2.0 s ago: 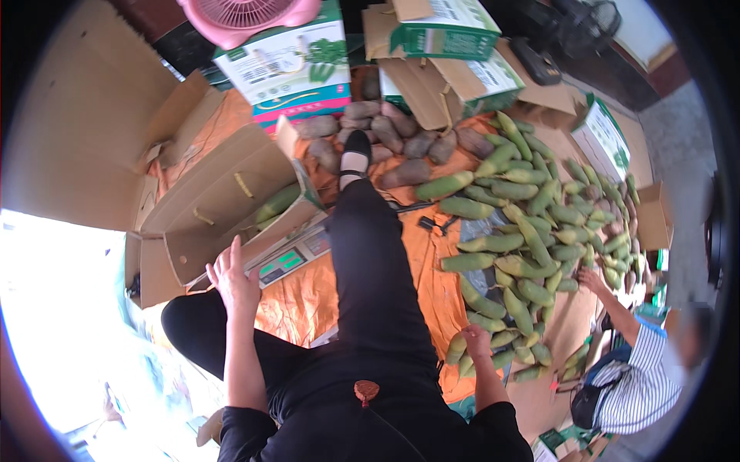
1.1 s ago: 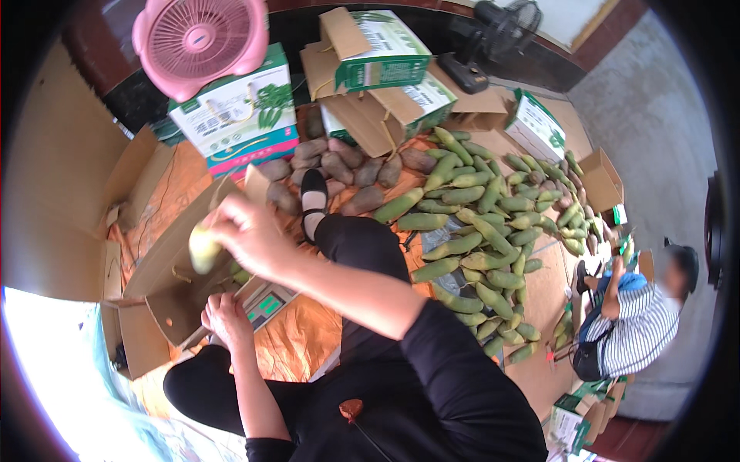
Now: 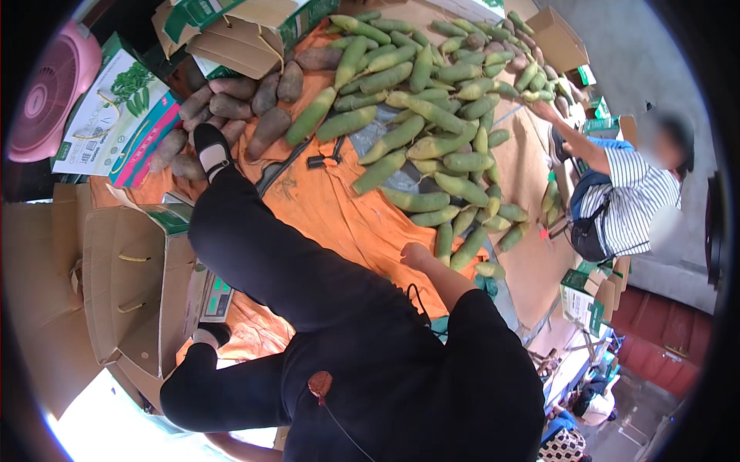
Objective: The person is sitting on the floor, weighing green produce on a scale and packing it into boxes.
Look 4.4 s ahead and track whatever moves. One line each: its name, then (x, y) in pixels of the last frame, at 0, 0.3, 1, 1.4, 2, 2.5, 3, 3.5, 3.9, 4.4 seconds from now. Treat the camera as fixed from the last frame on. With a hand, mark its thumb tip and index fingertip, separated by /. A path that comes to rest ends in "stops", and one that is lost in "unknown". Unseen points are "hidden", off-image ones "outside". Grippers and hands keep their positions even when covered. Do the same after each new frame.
long green radish: hidden hidden (378, 295) (380, 295) (379, 285) (357, 226) (369, 214) (361, 198) (197, 148) (151, 321)
right hand: (401, 263)/(402, 255) (390, 274)/(389, 268) (381, 295)/(376, 288) (387, 290)/(393, 285) (376, 291)/(384, 282) (355, 214)/(366, 199) (369, 235)/(377, 221) (366, 219)/(367, 208) (212, 170)/(189, 139) (133, 313)/(122, 303)

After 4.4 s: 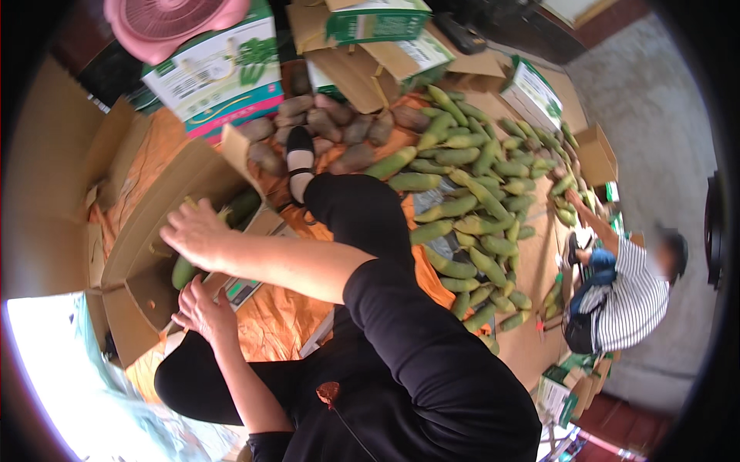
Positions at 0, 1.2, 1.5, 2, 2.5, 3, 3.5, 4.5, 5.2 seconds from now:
long green radish: (185, 268) (200, 238) stops
thick green radish: (488, 267) (488, 267) (488, 267) (488, 267) (451, 257) (410, 258) (414, 258) (441, 212) (194, 205)
left hand: (220, 295)/(196, 279) (205, 289)/(185, 274) (204, 291)/(182, 276) (199, 293)/(177, 280) (200, 292)/(179, 280) (211, 292)/(188, 274) (217, 289)/(193, 273) (228, 295)/(199, 280) (224, 294)/(196, 278)
right hand: (182, 249)/(176, 233) (423, 289)/(424, 287) (452, 251)/(453, 250) (460, 252)/(458, 252) (424, 265)/(421, 264) (377, 280)/(381, 284) (389, 274)/(391, 278) (466, 203)/(462, 211) (175, 139)/(179, 150)

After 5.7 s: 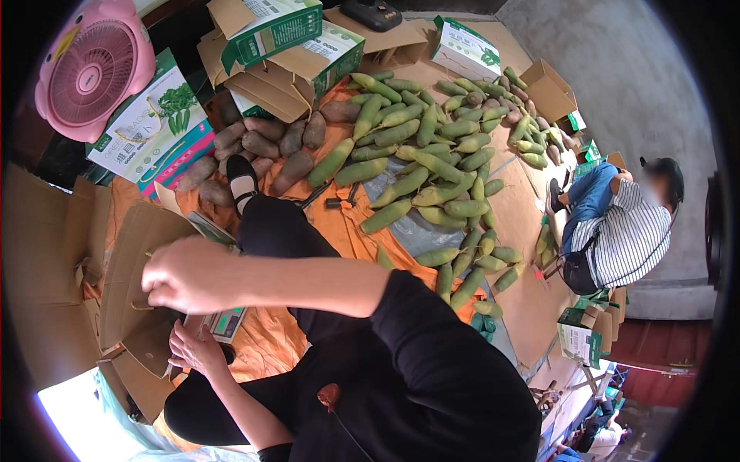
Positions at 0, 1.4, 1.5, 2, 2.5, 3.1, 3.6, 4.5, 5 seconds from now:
short green radish with a long root: (437, 256) (437, 256) (437, 256) (437, 256) (440, 259) (430, 245) (423, 245) (422, 206) (209, 181)
left hand: (202, 330)/(177, 323) (192, 332)/(169, 324) (193, 332)/(170, 324) (196, 333)/(172, 324) (194, 334)/(170, 327) (200, 333)/(176, 326) (207, 332)/(174, 316) (159, 352)/(134, 347) (167, 358)/(148, 351)
right hand: (157, 302)/(155, 287) (457, 256)/(459, 250) (464, 255)/(467, 246) (466, 259)/(469, 254) (463, 260)/(465, 266) (451, 239)/(449, 244) (439, 228)/(435, 234) (438, 194)/(437, 198) (268, 94)/(273, 113)

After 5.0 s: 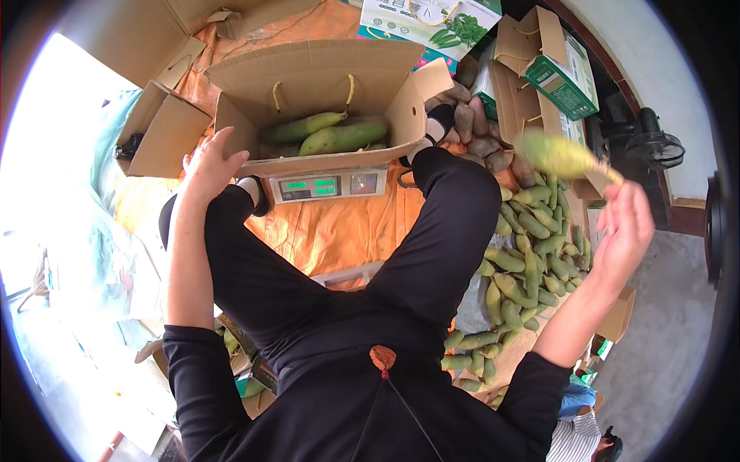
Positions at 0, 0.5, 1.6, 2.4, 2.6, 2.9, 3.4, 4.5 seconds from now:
short green radish with a long root: (556, 154) (298, 142) hidden hidden (287, 144) stops
curved green radish: (439, 303) (439, 303) (439, 303) (439, 303) (430, 302) (429, 304) (441, 292) (405, 73)
left hand: (244, 154)/(231, 128) (244, 152)/(231, 129) (218, 136)/(216, 119) (208, 137)/(207, 121) (206, 144)/(207, 125) (219, 143)/(219, 124) (224, 141)/(224, 118) (232, 137)/(228, 116)
right hand: (630, 189)/(612, 187) (370, 93)/(372, 93) (434, 324)/(432, 325) (444, 275)/(447, 273) (436, 272)/(446, 266) (440, 270)/(444, 271) (453, 279)/(447, 284) (495, 2)/(470, 20)

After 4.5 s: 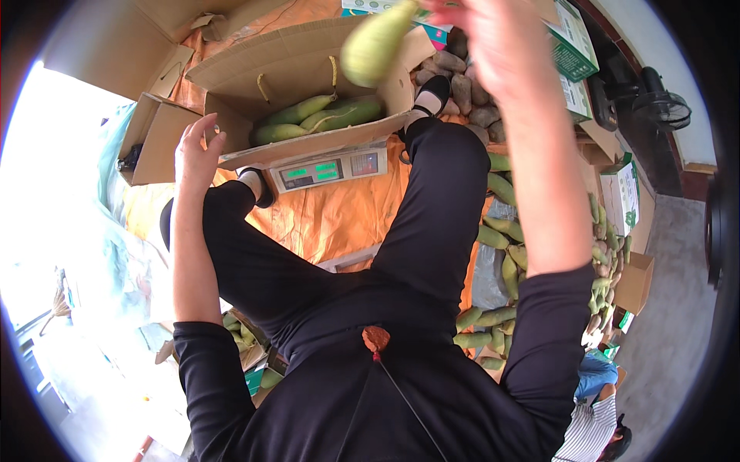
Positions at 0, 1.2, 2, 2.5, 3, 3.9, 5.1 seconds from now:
curved green radish: (376, 45) (291, 106) stops
tapered green radish: hidden (457, 317) (457, 317) (457, 317) (457, 322) (523, 257) (344, 89)
left hand: (220, 134)/(214, 115) (176, 149)/(174, 131) (193, 123)/(190, 110) (183, 119)/(182, 107) (206, 126)/(203, 110) (212, 126)/(209, 110) (217, 125)/(215, 109)
right hand: outside (408, 279)/(410, 277) (439, 325)/(439, 325) (432, 344)/(432, 346) (437, 342)/(435, 342) (538, 274)/(544, 269) (463, 73)/(464, 63)

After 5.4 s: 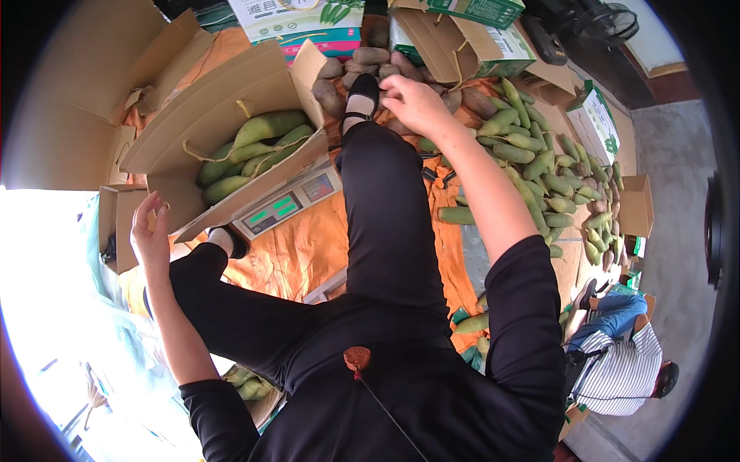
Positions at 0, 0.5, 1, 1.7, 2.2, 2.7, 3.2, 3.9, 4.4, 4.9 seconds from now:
open cardboard box with yellow rope handles: (231, 144) (231, 144) (231, 144) (231, 144) (231, 144) (231, 144) (232, 145) (231, 150) (232, 156) (168, 172)
left hand: (162, 209)/(156, 194) (156, 210)/(151, 194) (156, 207)/(151, 193) (160, 208)/(154, 195) (160, 210)/(154, 196) (158, 213)/(151, 199) (148, 209)/(128, 202) (162, 202)/(164, 199) (175, 187)/(166, 191) (114, 212)/(120, 211)
right hand: (385, 101)/(387, 89) (338, 125)/(336, 111) (329, 134)/(330, 120) (370, 114)/(369, 105) (386, 114)/(385, 105) (355, 93)/(352, 84) (309, 101)/(313, 94) (301, 104)/(313, 98) (311, 91)/(317, 92) (232, 65)/(238, 56)

